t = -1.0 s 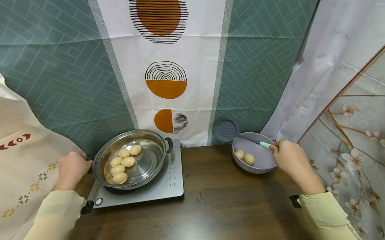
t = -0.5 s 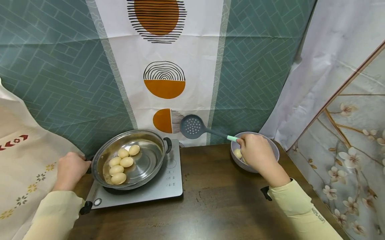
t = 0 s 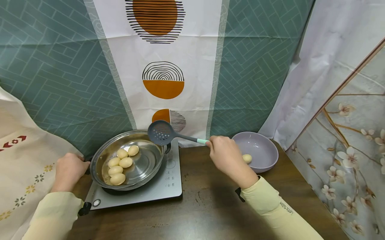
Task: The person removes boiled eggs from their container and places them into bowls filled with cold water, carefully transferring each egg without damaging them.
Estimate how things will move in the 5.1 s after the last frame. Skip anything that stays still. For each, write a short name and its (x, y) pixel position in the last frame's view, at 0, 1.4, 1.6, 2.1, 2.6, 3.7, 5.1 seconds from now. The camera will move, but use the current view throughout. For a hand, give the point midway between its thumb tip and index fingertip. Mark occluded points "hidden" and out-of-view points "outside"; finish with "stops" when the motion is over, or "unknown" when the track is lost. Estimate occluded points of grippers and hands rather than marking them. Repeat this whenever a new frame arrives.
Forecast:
gray slotted spoon with mint handle: (177, 135) (149, 163) (147, 164) (142, 170) (142, 171) (152, 161) (192, 138)
pale boiled egg: (117, 179) (117, 179) (117, 179) (120, 181) (121, 182) (130, 167) (171, 138)
right hand: (207, 146) (176, 167) (174, 168) (171, 171) (169, 174) (182, 165) (224, 150)

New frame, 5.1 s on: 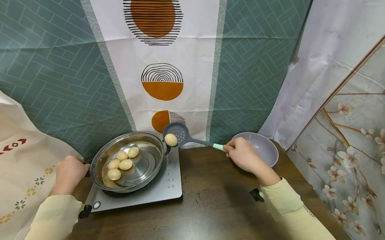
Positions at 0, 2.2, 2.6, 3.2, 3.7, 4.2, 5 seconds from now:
gray slotted spoon with mint handle: (191, 139) (259, 144) (264, 148) (263, 151) (262, 150) (261, 149) (263, 146)
pale boiled egg: (171, 139) (240, 139) (244, 143) (244, 148) stops
right hand: (223, 151) (290, 163) (295, 166) (294, 168) (291, 167) (289, 166) (292, 165)

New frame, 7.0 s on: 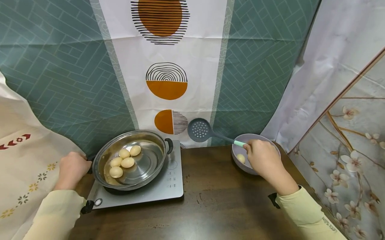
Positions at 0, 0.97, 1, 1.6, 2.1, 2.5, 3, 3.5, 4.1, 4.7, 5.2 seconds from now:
gray slotted spoon with mint handle: (214, 135) (163, 139) (163, 139) (155, 150) (154, 154) (151, 156) (143, 164) (142, 171) (143, 173) (145, 164) (150, 157)
pale boiled egg: (128, 163) (128, 163) (128, 163) (128, 163) (128, 163) (128, 163) (126, 178) (125, 182) (125, 180) (127, 170) (135, 161)
pale boiled egg: (116, 172) (116, 172) (116, 172) (116, 172) (116, 172) (116, 172) (116, 172) (114, 179) (117, 174) (120, 164) (127, 156)
right hand: (245, 151) (187, 152) (187, 152) (176, 157) (171, 163) (168, 164) (165, 172) (167, 177) (170, 174) (173, 167) (178, 162)

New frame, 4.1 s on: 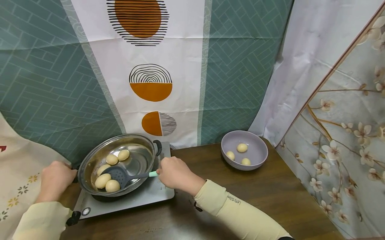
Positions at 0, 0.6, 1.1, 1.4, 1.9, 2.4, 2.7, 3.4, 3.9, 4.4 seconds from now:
gray slotted spoon with mint handle: (131, 177) (132, 168) (137, 161) (141, 160) (141, 166) (137, 170) (136, 170) (140, 171) (139, 174) (141, 167)
pale boiled egg: (112, 186) (115, 176) (122, 165) (127, 166) (128, 182) (125, 185) (123, 185) (122, 183) (119, 185) (120, 176)
pale boiled egg: (103, 181) (105, 170) (112, 161) (117, 163) (120, 177) (114, 184) (106, 180) stops
right hand: (158, 176) (161, 169) (166, 163) (167, 164) (166, 168) (161, 171) (162, 170) (169, 166) (168, 169) (170, 166)

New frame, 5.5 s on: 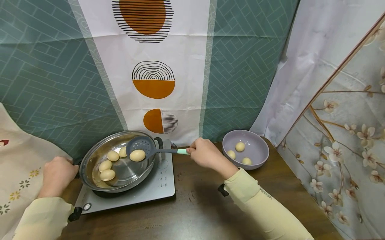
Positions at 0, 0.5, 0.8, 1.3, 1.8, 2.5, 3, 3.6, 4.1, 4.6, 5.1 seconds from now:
gray slotted spoon with mint handle: (156, 150) (177, 140) (190, 136) (209, 134) (230, 132) (256, 142) (267, 145) (265, 148) (257, 148) (260, 144) (260, 142)
pale boiled egg: (138, 155) (159, 142) (172, 138) (192, 133) (213, 129) (240, 137) (249, 140) (248, 146) (241, 149) (244, 145) (239, 152)
right hand: (188, 154) (208, 148) (221, 146) (240, 147) (260, 146) (284, 159) (293, 161) (292, 165) (284, 162) (287, 160) (289, 158)

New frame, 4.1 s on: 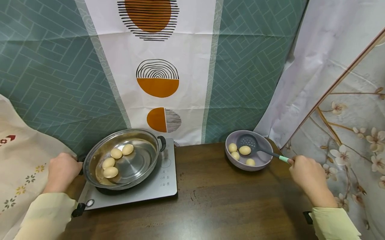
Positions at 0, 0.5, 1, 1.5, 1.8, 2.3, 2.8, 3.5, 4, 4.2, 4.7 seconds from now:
gray slotted spoon with mint handle: (261, 149) (264, 145) (264, 143) (266, 143) (264, 143) (245, 137) (209, 130) (169, 135) (155, 143) (152, 146) (148, 152)
right hand: (289, 164) (292, 162) (294, 160) (295, 160) (294, 161) (275, 151) (238, 144) (197, 149) (181, 155) (176, 156) (168, 162)

